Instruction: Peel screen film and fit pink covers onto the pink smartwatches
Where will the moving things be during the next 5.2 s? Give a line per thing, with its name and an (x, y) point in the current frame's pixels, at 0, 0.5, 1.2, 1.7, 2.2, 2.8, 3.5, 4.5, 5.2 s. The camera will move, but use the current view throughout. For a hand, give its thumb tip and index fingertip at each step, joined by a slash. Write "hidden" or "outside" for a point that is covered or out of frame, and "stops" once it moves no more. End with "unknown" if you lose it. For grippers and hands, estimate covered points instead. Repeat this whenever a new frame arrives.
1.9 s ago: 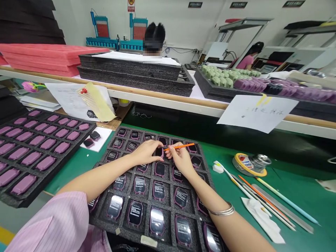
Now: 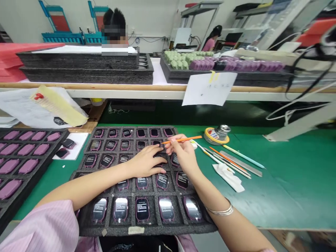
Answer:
orange pry stick: (182, 140) (178, 147) (180, 148) (206, 150) (198, 150) (196, 147) (225, 157) (212, 172) (235, 207)
left hand: (164, 173)/(165, 163) (160, 166)/(160, 156) (165, 168)/(163, 155) (181, 168)/(182, 159) (180, 168)/(179, 152) (179, 165)/(179, 151) (191, 194)/(190, 182) (194, 197)/(192, 181) (194, 220)/(197, 212)
right hand: (170, 136)/(171, 140) (166, 144)/(168, 150) (171, 146)/(173, 150) (196, 143)/(194, 148) (189, 145)/(189, 152) (183, 143)/(186, 150) (217, 149)/(211, 156) (196, 167)/(196, 174) (217, 196)/(214, 205)

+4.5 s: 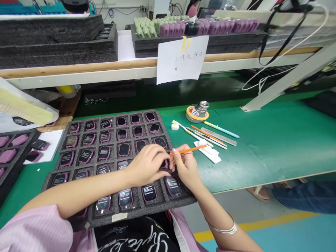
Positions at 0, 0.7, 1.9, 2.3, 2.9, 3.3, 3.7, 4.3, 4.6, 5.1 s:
orange pry stick: (188, 150) (206, 180) (187, 159) (162, 152) (164, 154) (144, 154) (140, 155) (140, 157) (143, 164) (146, 182)
pink smartwatch: (144, 166) (144, 166) (145, 169) (142, 169) (141, 169) hidden hidden hidden hidden (139, 171)
pink smartwatch: (124, 171) (124, 171) hidden hidden hidden (121, 174) (119, 172) (116, 176) (120, 174) (120, 174)
pink smartwatch: (125, 198) (125, 198) (125, 198) (125, 198) (125, 198) (125, 198) (125, 198) (125, 198) (125, 197) (122, 205)
left hand: (173, 176)/(170, 163) (173, 197)/(176, 189) (150, 177)/(148, 166) (151, 178)/(146, 162) (148, 181)/(141, 160) (127, 180)/(128, 171) (128, 182)/(124, 165) (131, 189)/(127, 171) (134, 214)/(132, 200) (128, 212)/(127, 197)
right hand: (172, 148)/(175, 155) (191, 173)/(189, 181) (167, 158)/(167, 160) (148, 152)/(153, 157) (150, 155)/(155, 159) (129, 157)/(134, 160) (126, 159)/(132, 162) (125, 162)/(131, 164) (127, 169)/(132, 170) (134, 186)/(136, 192)

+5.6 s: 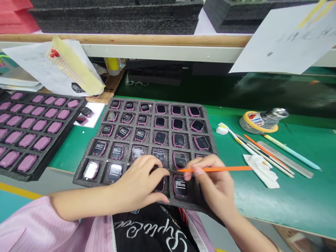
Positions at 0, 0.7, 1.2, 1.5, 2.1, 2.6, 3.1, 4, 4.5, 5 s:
orange pry stick: (214, 169) (220, 182) (220, 184) (222, 180) (194, 121) (168, 96) (169, 97) (166, 99) (167, 95) (151, 100)
left hand: (170, 205)/(169, 177) (186, 197)/(185, 189) (183, 205)/(184, 181) (147, 199)/(150, 192) (115, 117)/(113, 111) (154, 115)/(155, 109) (153, 114)/(154, 110) (150, 112)/(145, 105) (136, 112)/(138, 109) (135, 112)/(136, 105)
right hand: (192, 166)/(193, 172) (199, 176)/(200, 186) (197, 178)/(198, 188) (199, 173)/(197, 181) (175, 123)/(178, 132) (155, 93)/(156, 94) (157, 95)/(156, 96) (153, 99)/(154, 98) (152, 95)/(152, 94) (140, 98)/(141, 97)

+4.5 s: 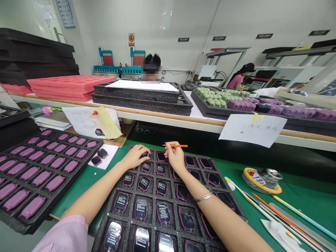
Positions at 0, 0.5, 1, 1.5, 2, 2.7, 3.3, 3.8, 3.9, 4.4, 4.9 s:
orange pry stick: (175, 146) (161, 148) (162, 148) (146, 139) (146, 142) (147, 145) (152, 147) (148, 154) (148, 155) (147, 155) (160, 151)
left hand: (149, 157)/(150, 154) (148, 157)/(149, 151) (147, 155)/(146, 148) (135, 149)/(136, 147) (138, 152)/(137, 149) (137, 155)/(134, 147) (138, 168)/(138, 165) (136, 168)/(136, 164) (136, 169)/(136, 163) (136, 169)/(134, 156) (138, 169)/(137, 160)
right hand: (163, 144)/(163, 143) (153, 145)/(153, 144) (150, 145)/(150, 144) (140, 138)/(140, 140) (138, 140)/(138, 140) (138, 144)/(138, 143) (142, 145)/(142, 145) (138, 155)/(138, 156) (138, 155)/(138, 157) (137, 156)/(139, 158) (149, 151)/(150, 153)

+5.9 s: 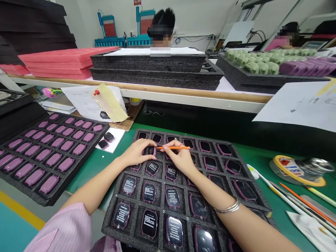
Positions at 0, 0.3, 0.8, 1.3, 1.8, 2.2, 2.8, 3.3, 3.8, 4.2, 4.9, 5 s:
orange pry stick: (174, 148) (173, 148) (194, 142) (192, 144) (190, 146) (192, 145) (196, 159) (194, 161) (197, 156) (170, 154) (173, 154) (170, 152)
pink smartwatch: (150, 150) (151, 150) (158, 153) hidden hidden hidden (155, 151) stops
left hand: (156, 159)/(156, 148) (156, 159)/(156, 146) (166, 162)/(166, 153) (173, 161)/(174, 155) (173, 163)/(173, 146) (177, 164)/(177, 151) (173, 181)/(174, 172) (175, 183)/(174, 164) (155, 179)/(156, 169) (154, 176)/(154, 166) (146, 172)/(141, 166) (142, 173)/(140, 167)
right hand: (162, 145)/(164, 148) (161, 146)/(163, 149) (179, 141)/(177, 142) (181, 142)/(178, 141) (178, 144)/(176, 145) (179, 142)/(178, 145) (184, 157)/(184, 161) (180, 160)/(182, 164) (182, 154)/(184, 159) (158, 152)/(161, 157) (159, 153)/(162, 158) (156, 151)/(159, 155)

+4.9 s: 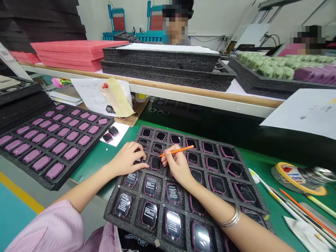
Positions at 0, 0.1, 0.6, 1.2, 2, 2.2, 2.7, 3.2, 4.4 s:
orange pry stick: (177, 151) (174, 149) (158, 149) (163, 147) (158, 151) (157, 151) (179, 141) (174, 144) (154, 159)
pink smartwatch: (132, 178) (132, 178) (132, 178) (132, 178) (132, 178) (132, 178) (132, 178) (132, 178) (132, 170)
left hand: (149, 167)/(144, 161) (145, 167)/(143, 161) (137, 167)/(140, 162) (142, 165)/(144, 156) (144, 170)/(142, 154) (144, 171)/(143, 155) (144, 169)/(145, 157) (144, 153)/(147, 151) (137, 179)/(137, 163)
right hand: (163, 149)/(166, 154) (161, 147)/(163, 151) (147, 148)/(150, 150) (152, 145)/(154, 148) (146, 150)/(150, 154) (145, 152)/(150, 155) (170, 138)/(168, 140) (166, 141)/(166, 138) (142, 160)/(145, 164)

